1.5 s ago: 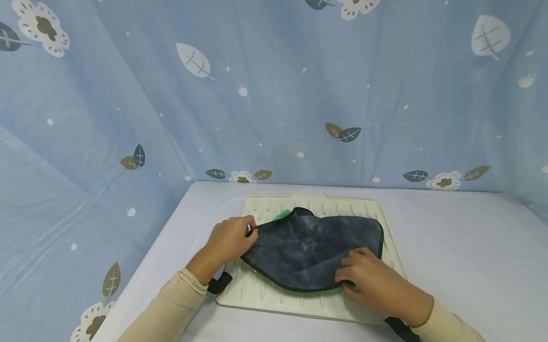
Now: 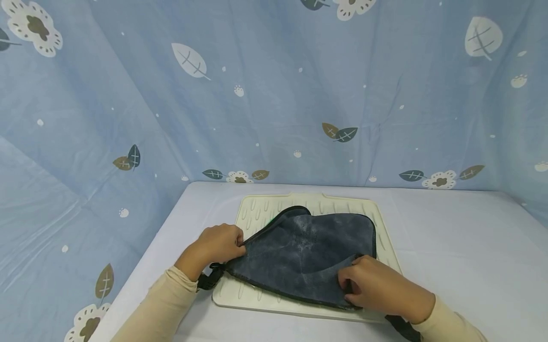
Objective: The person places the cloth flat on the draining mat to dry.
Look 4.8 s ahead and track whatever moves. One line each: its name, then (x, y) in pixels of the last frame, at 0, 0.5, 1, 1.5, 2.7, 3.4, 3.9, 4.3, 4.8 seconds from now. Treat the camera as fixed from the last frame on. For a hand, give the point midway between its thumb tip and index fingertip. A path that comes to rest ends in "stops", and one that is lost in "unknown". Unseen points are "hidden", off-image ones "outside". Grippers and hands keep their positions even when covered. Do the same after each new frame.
dark gray cloth with green underside: (304, 256) (304, 256) (304, 256) (304, 256) (305, 253) (300, 250) (297, 247) stops
left hand: (236, 253) (237, 257) (255, 215) (291, 206) (289, 198) (261, 197) (250, 201) (247, 204) (250, 212)

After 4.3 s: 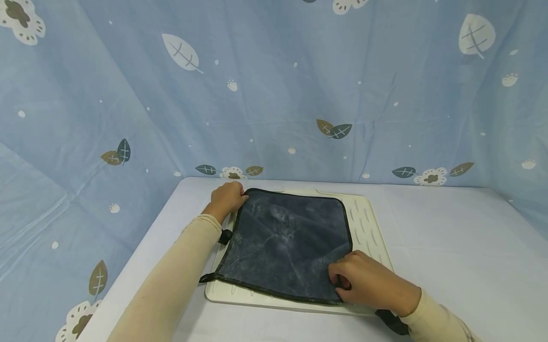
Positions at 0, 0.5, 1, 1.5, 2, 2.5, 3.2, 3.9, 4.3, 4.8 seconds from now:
left hand: (241, 201) (244, 209) (259, 265) (257, 292) (256, 288) (255, 284) (255, 293) (257, 300) (257, 303) (257, 307)
right hand: (335, 293) (332, 296) (319, 301) (322, 306) (322, 307) (326, 300) (332, 302) (334, 307) (334, 311) (335, 315)

